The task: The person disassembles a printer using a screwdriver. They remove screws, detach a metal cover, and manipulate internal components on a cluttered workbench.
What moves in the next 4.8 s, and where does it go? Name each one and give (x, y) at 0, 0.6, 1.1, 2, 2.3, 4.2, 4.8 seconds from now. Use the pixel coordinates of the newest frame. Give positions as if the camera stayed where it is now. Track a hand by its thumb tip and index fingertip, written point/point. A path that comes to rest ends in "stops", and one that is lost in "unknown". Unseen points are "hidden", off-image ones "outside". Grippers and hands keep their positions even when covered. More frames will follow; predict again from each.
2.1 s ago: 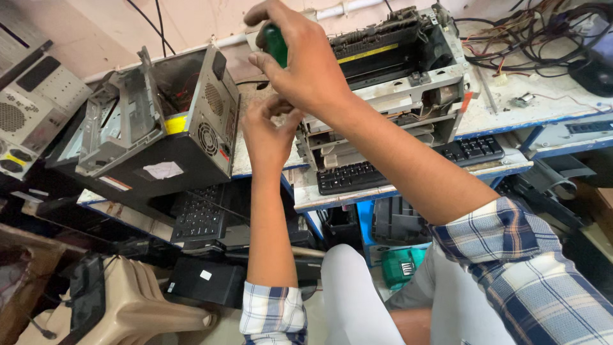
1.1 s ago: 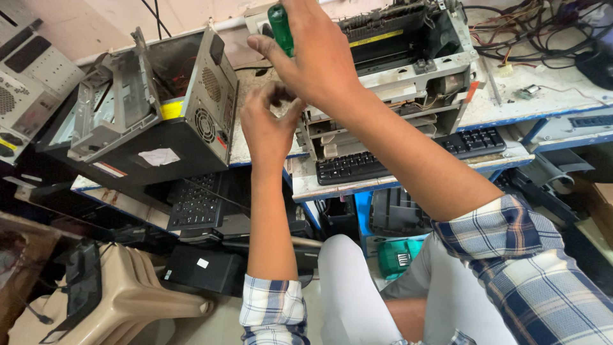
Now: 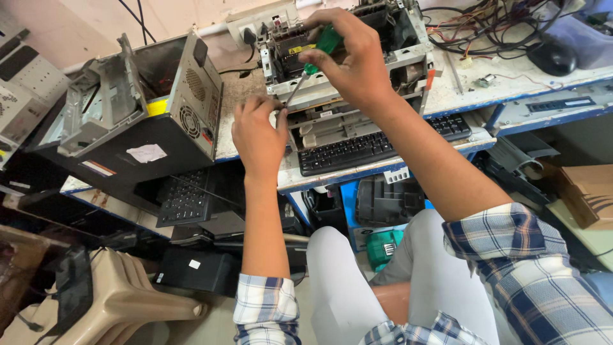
green-handled screwdriver: (312, 65) (379, 197) (434, 158) (453, 77) (439, 104) hidden hidden
left hand: (285, 112)/(280, 108) (290, 106)/(288, 103) (284, 97)/(277, 92) (311, 65)/(305, 61) (312, 73)/(306, 70) unknown
right hand: (301, 57)/(311, 26) (403, 191)/(396, 192) (453, 164)/(454, 157) (430, 96)/(435, 85) (425, 118)/(427, 97) unknown

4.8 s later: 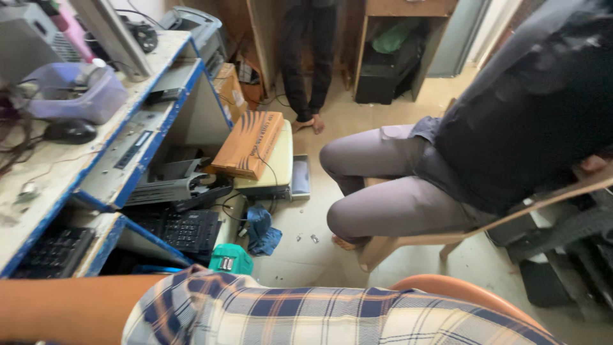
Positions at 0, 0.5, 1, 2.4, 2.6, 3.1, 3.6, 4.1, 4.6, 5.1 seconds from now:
green-handled screwdriver: hidden outside outside outside outside (60, 254) (53, 288) outside outside outside

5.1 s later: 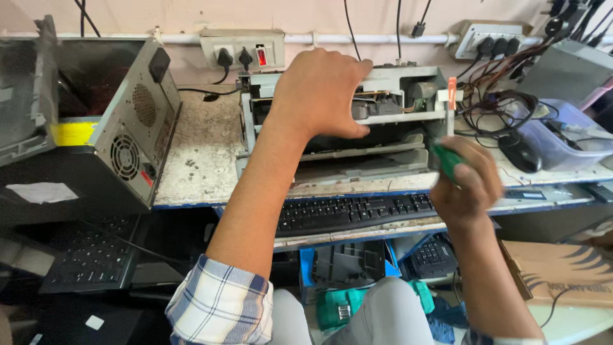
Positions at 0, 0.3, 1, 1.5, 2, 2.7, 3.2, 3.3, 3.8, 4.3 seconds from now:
green-handled screwdriver: (442, 155) (446, 148) (462, 146) (449, 136) (473, 135) (478, 142) (454, 125) (458, 125) (458, 132) (373, 145)
open printer chassis: (347, 125) (347, 123) (349, 118) (351, 113) (353, 113) (350, 112) (347, 111) (350, 107) (350, 120) (356, 119)
left hand: (359, 131)/(354, 79) (362, 130)/(356, 80) (359, 128)/(359, 70) (366, 122)/(363, 65) (375, 128)/(357, 65) (381, 102)/(354, 70) (379, 96)/(356, 66) (379, 89)/(359, 63) (323, 104)/(290, 82) (324, 96)/(297, 72)
right hand: (447, 154)/(466, 168) (451, 148)/(471, 151) (459, 144)/(476, 148) (452, 133)/(473, 135) (472, 139)/(525, 146) (473, 140)/(519, 153) (452, 124)/(485, 123) (455, 125)/(490, 125) (456, 136)/(507, 130) (377, 153)/(438, 148)

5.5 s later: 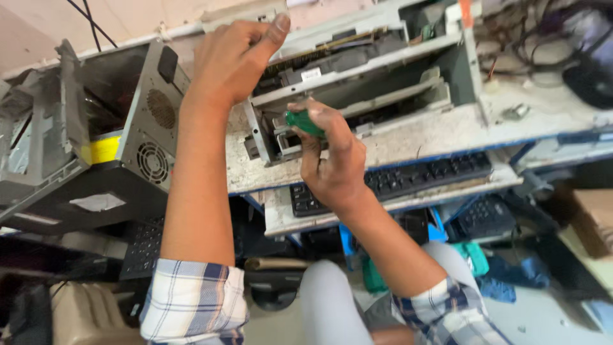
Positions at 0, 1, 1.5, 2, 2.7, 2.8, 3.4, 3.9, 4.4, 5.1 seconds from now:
green-handled screwdriver: (295, 119) (370, 100) (404, 92) (475, 104) (452, 106) (448, 100) (426, 139) (415, 165) (414, 169) (427, 153)
open printer chassis: (356, 84) (368, 86) (373, 86) (351, 86) (346, 93) (343, 87) (374, 113) (405, 130) (386, 119) (335, 121)
grey metal cover plate: (340, 29) (340, 29) (340, 29) (340, 29) (340, 29) (340, 29) (340, 29) (340, 29) (340, 29) (336, 120)
right hand: (305, 128)/(313, 114) (268, 137)/(273, 125) (411, 123)/(417, 84) (476, 102)/(501, 114) (458, 105)/(472, 111) (455, 104)/(466, 110) (440, 138)/(492, 103) (425, 166)/(463, 133) (423, 168)/(452, 132) (428, 111)/(430, 88)

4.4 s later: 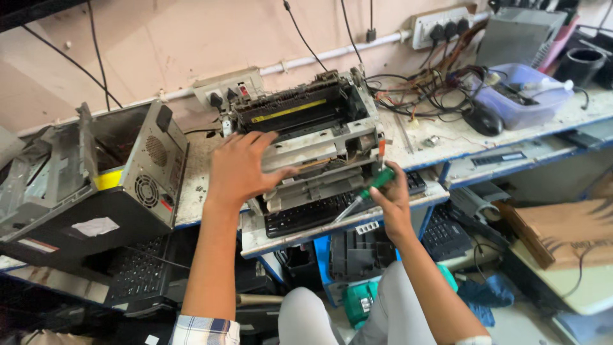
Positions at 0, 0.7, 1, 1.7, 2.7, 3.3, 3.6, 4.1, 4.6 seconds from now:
green-handled screwdriver: (365, 194) (379, 183) (377, 181) (374, 181) (376, 182) (376, 178) (372, 177) (388, 142) (463, 103)
open printer chassis: (305, 144) (287, 154) stops
grey metal cover plate: (306, 147) (296, 160) (289, 157) (286, 156) (296, 159) (302, 153) (295, 145) (276, 130) (369, 97)
left hand: (296, 170)/(271, 133) (310, 164)/(297, 166) (306, 163)/(293, 150) (308, 159)/(283, 158) (313, 172)/(298, 148) (308, 185)/(304, 132) (310, 172)/(302, 140) (301, 159)/(305, 95) (347, 83)/(395, 54)
right hand: (371, 192)/(388, 162) (373, 149)/(374, 132) (371, 150)/(375, 132) (362, 145)/(365, 131) (369, 147)/(371, 129) (367, 145)/(365, 127) (364, 141)/(368, 123) (396, 128)/(389, 116) (424, 106)/(439, 95)

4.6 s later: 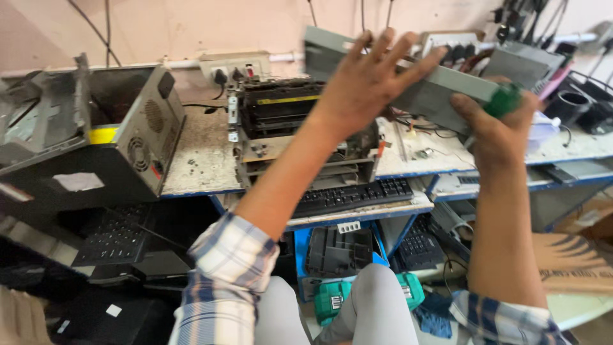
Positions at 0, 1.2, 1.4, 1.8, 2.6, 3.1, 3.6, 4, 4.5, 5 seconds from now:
green-handled screwdriver: (496, 107) (433, 105) (403, 76) (344, 94) (363, 92) (356, 93) (396, 53) (369, 81) (357, 86) (367, 87)
open printer chassis: (302, 136) (308, 133) (308, 132) (278, 130) (285, 127) (286, 135) (304, 125) (313, 124) (314, 117) (307, 123)
grey metal cover plate: (407, 84) (451, 102) stops
left hand: (383, 68)/(445, 44) (218, 141)/(218, 149) (228, 143)/(223, 143) (270, 129)/(266, 124) (225, 134)/(222, 130) (241, 126)/(234, 130) (256, 113)/(247, 117) (259, 113)/(251, 115) (243, 97)/(236, 100) (183, 114)/(226, 104)
right hand: (456, 104)/(472, 96) (424, 83)/(433, 89) (390, 74)/(401, 62) (349, 109)/(358, 68) (363, 100)/(363, 72) (361, 108)/(358, 75) (360, 57)/(398, 12) (370, 44)/(377, 36) (361, 53)/(365, 35) (372, 58)/(378, 35)

